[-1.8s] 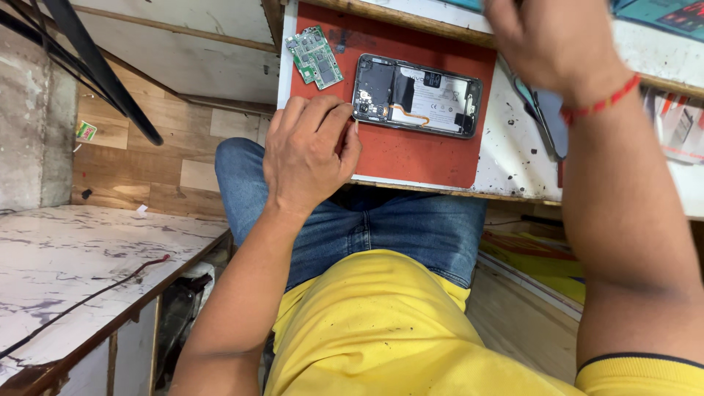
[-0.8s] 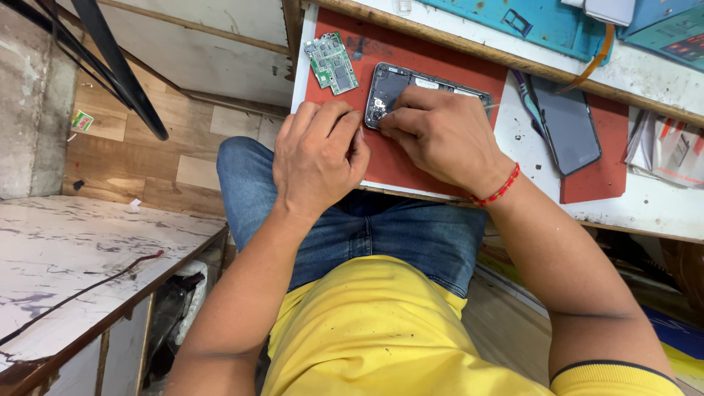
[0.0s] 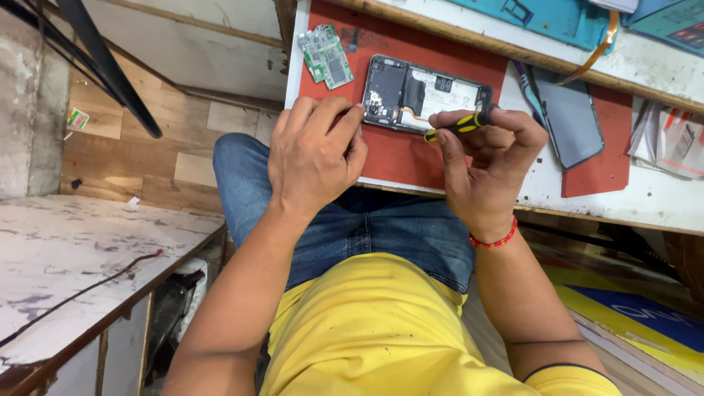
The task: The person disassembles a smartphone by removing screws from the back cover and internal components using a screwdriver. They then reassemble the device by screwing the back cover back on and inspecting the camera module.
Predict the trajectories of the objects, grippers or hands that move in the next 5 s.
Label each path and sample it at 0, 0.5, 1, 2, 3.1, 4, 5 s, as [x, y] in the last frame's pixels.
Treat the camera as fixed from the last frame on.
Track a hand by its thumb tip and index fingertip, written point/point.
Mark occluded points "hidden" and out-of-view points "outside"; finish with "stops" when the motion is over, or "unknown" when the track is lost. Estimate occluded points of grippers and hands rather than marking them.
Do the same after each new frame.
yellow and black screwdriver: [460, 125] [453, 106] [452, 106] hidden [415, 92] hidden hidden
right hand: [442, 134]/[491, 118] [436, 109]/[490, 102] [436, 108]/[489, 101] [384, 122]/[413, 104] [397, 115]/[406, 79] unknown

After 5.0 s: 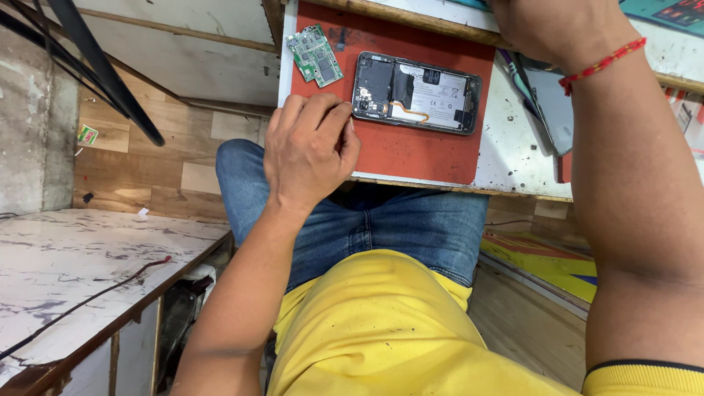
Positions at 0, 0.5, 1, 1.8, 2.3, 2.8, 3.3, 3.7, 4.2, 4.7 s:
yellow and black screwdriver: hidden hidden hidden hidden hidden [460, 49] [420, 29] [403, 31] [392, 33] [382, 31]
left hand: [348, 125]/[349, 109] [346, 125]/[346, 108] [346, 127]/[346, 109] [345, 128]/[344, 109] [346, 128]/[345, 109] [346, 126]/[347, 95] [346, 135]/[353, 95] [349, 134]/[353, 92] stops

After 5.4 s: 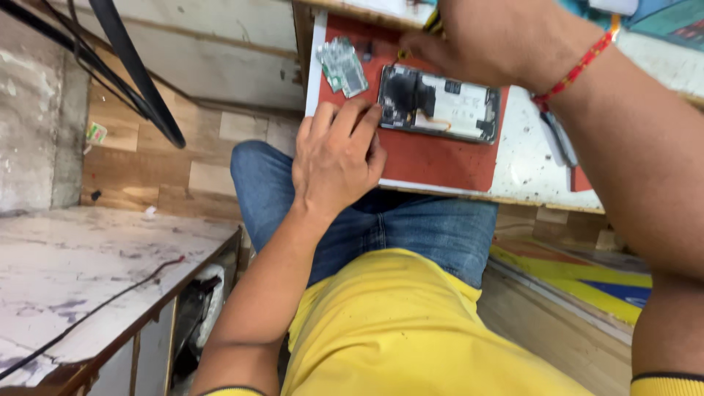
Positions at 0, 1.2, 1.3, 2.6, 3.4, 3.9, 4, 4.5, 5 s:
smartphone body: [439, 105] [446, 113] [446, 115] [442, 121] [436, 124] [441, 127] [441, 127] [443, 126] [451, 124]
yellow and black screwdriver: [427, 29] hidden hidden [526, 141] stops
dark teal phone back cover: [561, 137] [561, 137] [561, 137] [586, 118] [622, 135] [434, 129] [434, 129] [435, 128] [441, 127]
left hand: [376, 143]/[379, 109] [371, 138]/[367, 100] [371, 137]/[364, 95] [413, 133]/[422, 113] [393, 121]/[416, 114] [395, 118]/[426, 114] [397, 118]/[428, 114] [412, 129]/[429, 126] [415, 126]/[428, 127]
right hand: [410, 47]/[433, 13] [443, 145]/[454, 69] [446, 137]/[459, 88] [570, 137]/[594, 117] [617, 181]/[630, 159] [461, 162]/[466, 128] [459, 162]/[465, 130] [453, 155]/[473, 138] [541, 133]/[552, 117]

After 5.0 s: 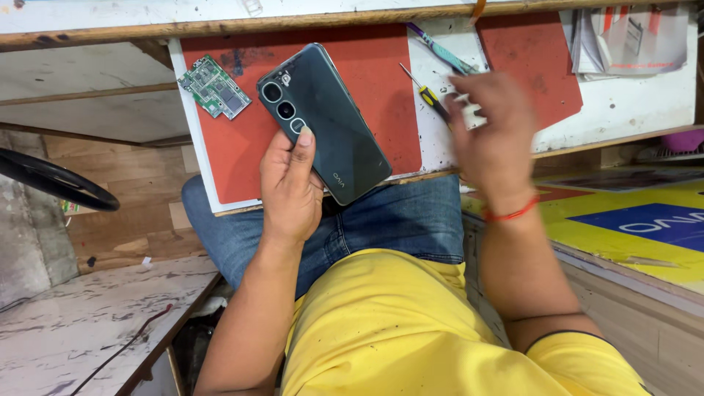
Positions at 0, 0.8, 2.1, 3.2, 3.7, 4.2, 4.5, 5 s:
smartphone body: [324, 124] [336, 130] [355, 147] [354, 241] [355, 251] stops
dark teal phone back cover: [326, 125] [337, 131] [354, 150] [351, 246] [352, 257] stops
purple and teal toothbrush: [445, 55] [492, 41] [510, 49] stops
small dark cover fragment: hidden [504, 56] [390, 71] [349, 176] [368, 188] [358, 202] [362, 200] [356, 198]
left hand: [304, 131]/[320, 126] [316, 129]/[334, 121] [338, 144]/[352, 145] [326, 234]/[341, 247] [341, 229]/[342, 241] [349, 231]/[349, 242] [351, 232]/[350, 244] [349, 226]/[348, 240]
right hand: [445, 94]/[448, 75] [531, 65]/[517, 67] [418, 79]/[409, 66] [369, 207]/[359, 188] [386, 201]/[381, 187] [377, 205]/[364, 195] [381, 198]/[369, 194] [373, 201]/[363, 193]

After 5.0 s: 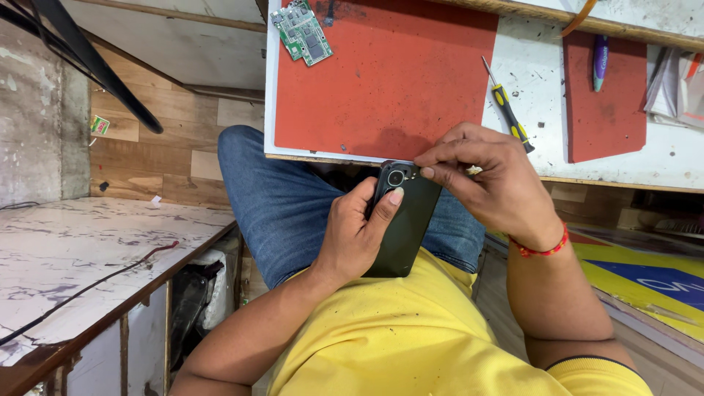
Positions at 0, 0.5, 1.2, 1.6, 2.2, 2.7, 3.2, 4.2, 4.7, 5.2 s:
left hand: [399, 192]/[390, 209] [398, 191]/[393, 205] [403, 195]/[396, 209] [406, 196]/[393, 211] [407, 195]/[392, 213] [406, 195]/[388, 213] [404, 195]/[390, 212] [405, 194]/[398, 200] [407, 197]/[391, 158] [404, 180]/[382, 159]
right hand: [429, 173]/[421, 163] [426, 173]/[421, 157] [433, 175]/[424, 162] [430, 177]/[422, 163] [430, 166]/[425, 163] [430, 181]/[421, 165] [432, 184]/[423, 166] [427, 183]/[421, 164] [438, 170]/[433, 157] [439, 165]/[439, 159]

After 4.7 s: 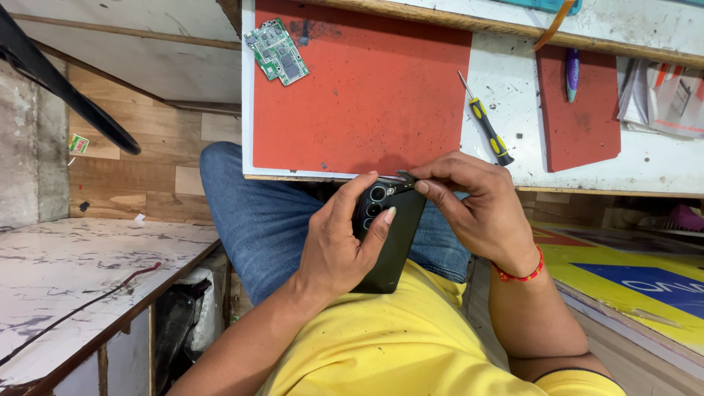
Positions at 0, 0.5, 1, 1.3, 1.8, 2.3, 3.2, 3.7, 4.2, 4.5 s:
small dark cover fragment: [406, 176] [406, 176] [392, 179] [390, 179] [394, 180] [393, 182] [398, 191] hidden hidden hidden
left hand: [391, 214]/[374, 175] [388, 197]/[366, 176] [394, 205]/[373, 182] [393, 209]/[373, 184] [396, 213]/[377, 186] [395, 214]/[377, 188] [402, 225]/[381, 197] [399, 228]/[378, 197] [378, 214]/[368, 176] [355, 207]/[362, 181]
right hand: [421, 185]/[416, 173] [422, 181]/[422, 174] [412, 187]/[408, 177] [413, 189]/[408, 178] [414, 188]/[407, 175] [420, 193]/[407, 174] [420, 196]/[408, 185] [426, 203]/[409, 190] [405, 223]/[412, 179] [404, 221]/[416, 186]

